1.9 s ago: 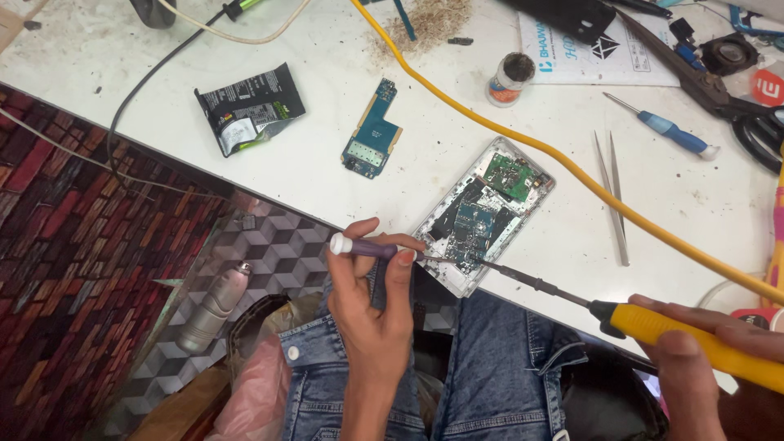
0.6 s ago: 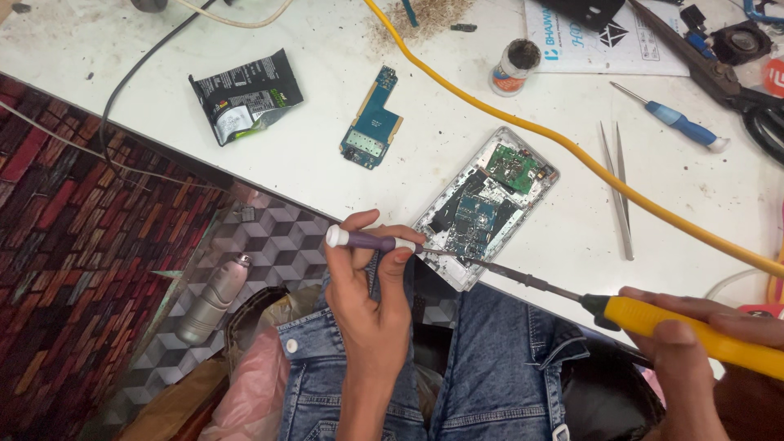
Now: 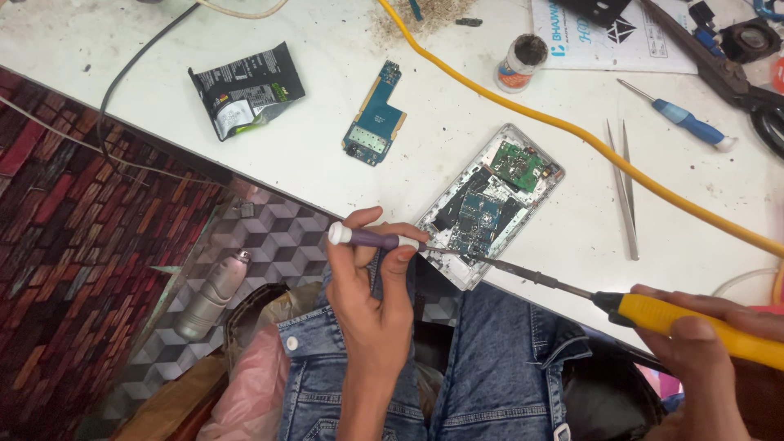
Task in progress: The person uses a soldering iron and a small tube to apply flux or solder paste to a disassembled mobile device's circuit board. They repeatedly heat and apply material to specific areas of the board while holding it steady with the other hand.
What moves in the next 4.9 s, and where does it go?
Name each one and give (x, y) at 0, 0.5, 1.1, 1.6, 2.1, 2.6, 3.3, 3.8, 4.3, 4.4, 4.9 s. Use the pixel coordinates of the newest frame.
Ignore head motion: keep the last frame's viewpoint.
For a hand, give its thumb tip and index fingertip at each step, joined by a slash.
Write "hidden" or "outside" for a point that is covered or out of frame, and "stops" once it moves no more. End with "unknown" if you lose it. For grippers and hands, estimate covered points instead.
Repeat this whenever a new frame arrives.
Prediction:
yellow soldering iron: (637, 310) (645, 305) (647, 302) (637, 294) (634, 295) (641, 296) (659, 282) (662, 286) (670, 293) stops
right hand: (688, 304)/(665, 301) (705, 315)/(733, 302) (705, 300)/(715, 299) (695, 293)/(703, 293) (689, 294)/(690, 289) (693, 292)/(686, 286) (723, 299)/(746, 286) (714, 304)/(706, 287) (700, 316)/(717, 296) (726, 324)/(725, 300) (681, 317)/(720, 300)

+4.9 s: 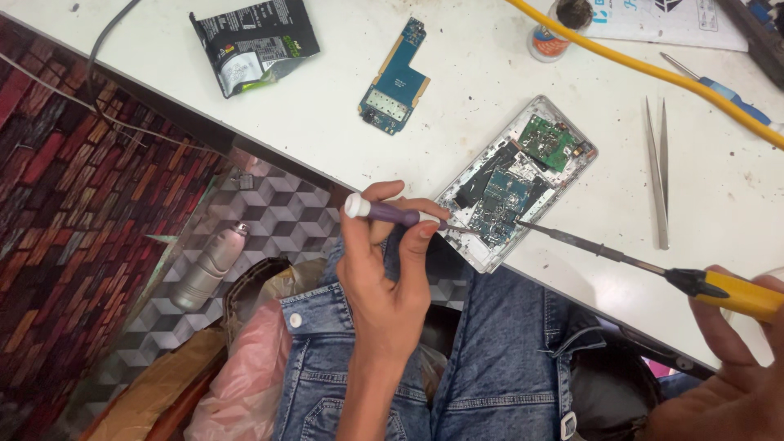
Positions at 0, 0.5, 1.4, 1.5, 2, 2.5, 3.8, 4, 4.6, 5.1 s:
yellow soldering iron: (708, 287) (707, 289) (718, 294) (711, 292) (712, 300) (690, 293) (694, 289) (685, 294) (672, 281) (665, 283)
purple and white precision screwdriver: (404, 217) (403, 217) (403, 217) (403, 217) (404, 215) (403, 217) (402, 216) (400, 217) (407, 229) (408, 242)
left hand: (422, 218)/(399, 187) (422, 218)/(398, 188) (421, 215)/(396, 188) (421, 215)/(396, 188) (419, 215)/(396, 188) (423, 215)/(397, 191) (423, 213)/(396, 191) (421, 217)/(397, 196) (428, 226)/(407, 216) (435, 240)/(412, 232)
right hand: (718, 313)/(764, 297) (715, 314)/(768, 290) (659, 332)/(744, 311) (661, 333)/(743, 311) (670, 329)/(735, 307) (682, 325)/(739, 302) (700, 298)/(711, 275) (717, 318)/(708, 294) (736, 305)/(716, 290) (727, 290)/(716, 273)

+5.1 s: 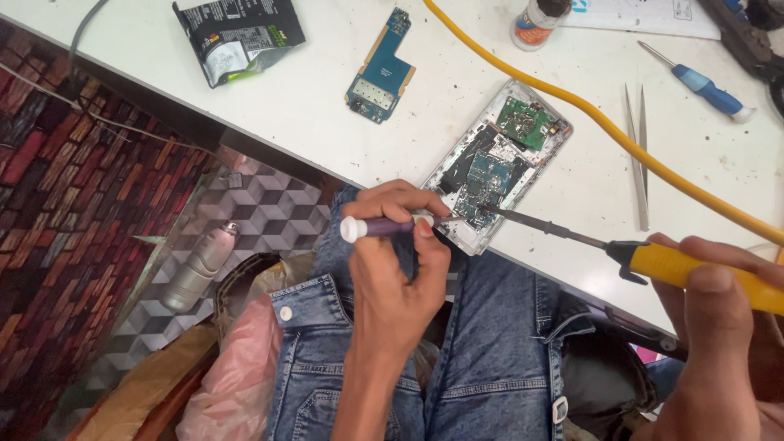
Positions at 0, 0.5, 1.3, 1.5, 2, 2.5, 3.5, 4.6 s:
purple and white precision screwdriver: (399, 225) (397, 226) (396, 222) (395, 223) (394, 223) (391, 208) (419, 214) (467, 183)
left hand: (426, 223)/(403, 214) (426, 226)/(405, 216) (423, 221)/(398, 212) (423, 221)/(397, 212) (423, 220)/(397, 212) (411, 210)/(396, 203) (430, 216)/(433, 195) (469, 187)/(452, 142)
right hand: (708, 264)/(697, 249) (713, 290)/(721, 251) (711, 293)/(728, 258) (702, 280)/(727, 248) (709, 279)/(743, 249) (715, 281)/(743, 272) (720, 285)/(748, 275) (728, 280)/(750, 266)

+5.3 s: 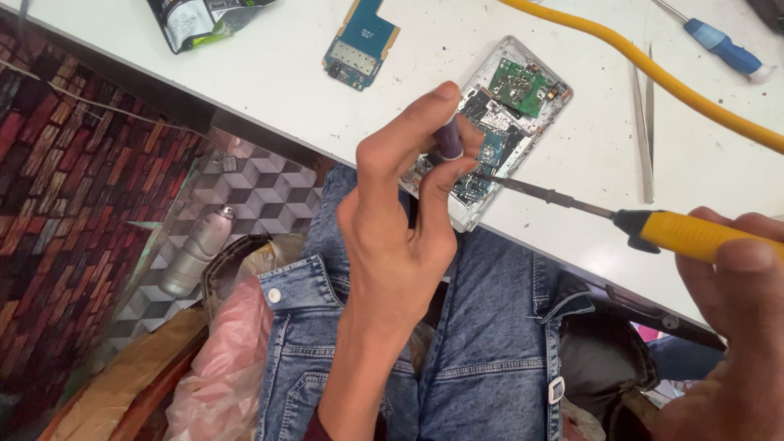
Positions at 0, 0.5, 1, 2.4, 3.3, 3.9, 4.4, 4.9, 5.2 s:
purple and white precision screwdriver: (451, 147) (452, 147) (446, 145) (437, 141) (432, 140) (429, 139) (426, 139) stops
left hand: (455, 154)/(437, 104) (459, 155)/(440, 105) (458, 155)/(436, 106) (448, 149)/(421, 100) (442, 148)/(409, 97) (442, 146)/(408, 100) (435, 146)/(403, 98) (437, 144)/(401, 98) (433, 145)/(396, 99)

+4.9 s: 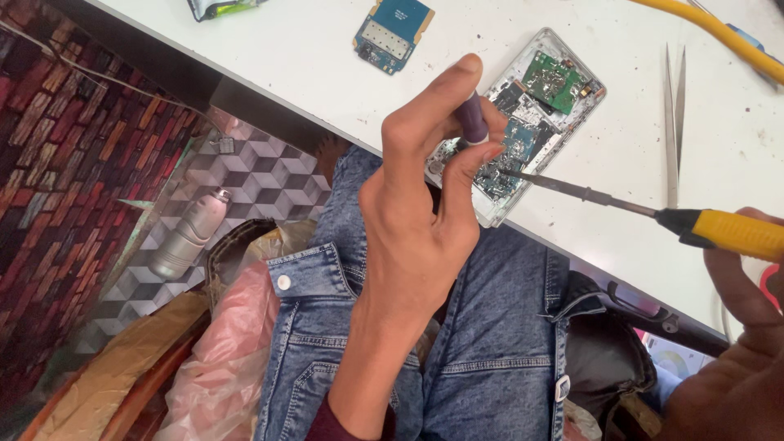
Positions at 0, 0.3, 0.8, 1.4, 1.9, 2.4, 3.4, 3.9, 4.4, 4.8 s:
purple and white precision screwdriver: (477, 131) (474, 131) (469, 130) (468, 130) (470, 130) (468, 131) (467, 137) stops
left hand: (482, 137)/(465, 86) (479, 138)/(460, 87) (477, 138)/(454, 90) (473, 137)/(449, 88) (475, 136)/(448, 88) (472, 135)/(445, 90) (472, 142)/(447, 100) stops

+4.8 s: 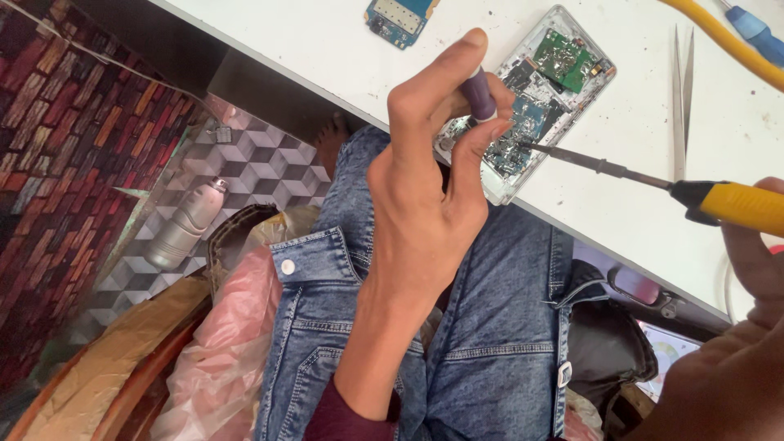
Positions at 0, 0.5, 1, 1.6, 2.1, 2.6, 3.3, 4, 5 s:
left hand: (488, 115)/(465, 64) (486, 115)/(459, 65) (482, 116)/(457, 63) (482, 115)/(456, 64) (483, 114)/(454, 65) (481, 112)/(450, 64) (480, 113)/(449, 64) (480, 113)/(443, 68) (482, 113)/(442, 66)

